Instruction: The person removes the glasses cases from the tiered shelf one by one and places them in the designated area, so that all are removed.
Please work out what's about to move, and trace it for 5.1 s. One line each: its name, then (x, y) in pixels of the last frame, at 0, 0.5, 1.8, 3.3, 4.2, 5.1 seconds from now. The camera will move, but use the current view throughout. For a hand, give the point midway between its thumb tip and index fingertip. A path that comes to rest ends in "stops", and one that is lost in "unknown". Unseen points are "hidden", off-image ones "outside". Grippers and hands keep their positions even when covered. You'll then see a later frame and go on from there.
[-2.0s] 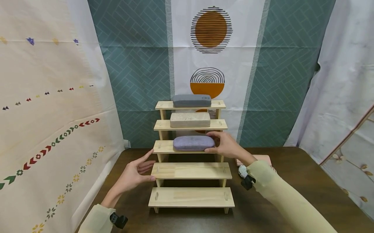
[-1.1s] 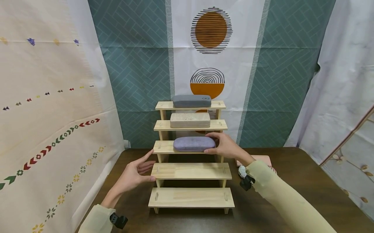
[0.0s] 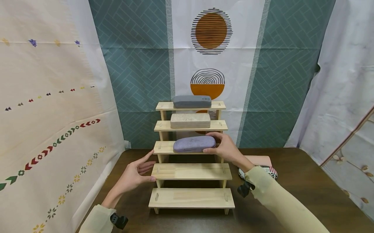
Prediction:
purple glasses case: (195, 144) (196, 146) (209, 153) (249, 171) (268, 176) (268, 183)
right hand: (202, 143) (205, 144) (219, 152) (261, 171) (281, 177) (278, 182)

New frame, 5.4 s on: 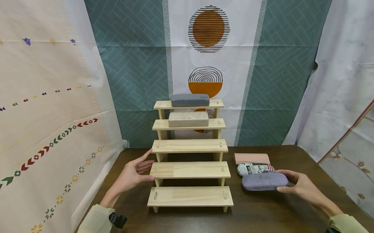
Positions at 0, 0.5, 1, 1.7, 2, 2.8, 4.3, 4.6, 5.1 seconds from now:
right hand: (275, 179) (274, 179) (273, 181) (273, 183) (273, 184) (273, 184) (275, 184) (276, 178) (247, 156)

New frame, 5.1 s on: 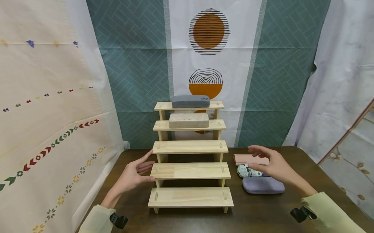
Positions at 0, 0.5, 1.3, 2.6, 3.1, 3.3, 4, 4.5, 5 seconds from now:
right hand: (247, 157) (219, 137) (204, 119) (203, 120) (202, 120) (203, 121) stops

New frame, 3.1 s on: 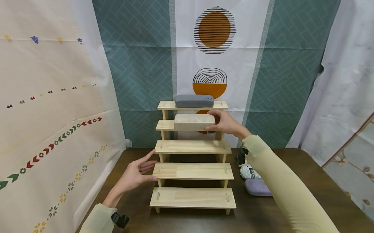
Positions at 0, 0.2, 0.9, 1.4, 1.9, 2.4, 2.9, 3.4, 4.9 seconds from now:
beige rectangular glasses case: (195, 122) (196, 122) (196, 123) (196, 123) (198, 123) (200, 125) (204, 126) (210, 133) (237, 160)
right hand: (205, 120) (206, 122) (207, 123) (207, 123) (208, 123) (210, 124) (214, 127) (221, 133) (249, 161)

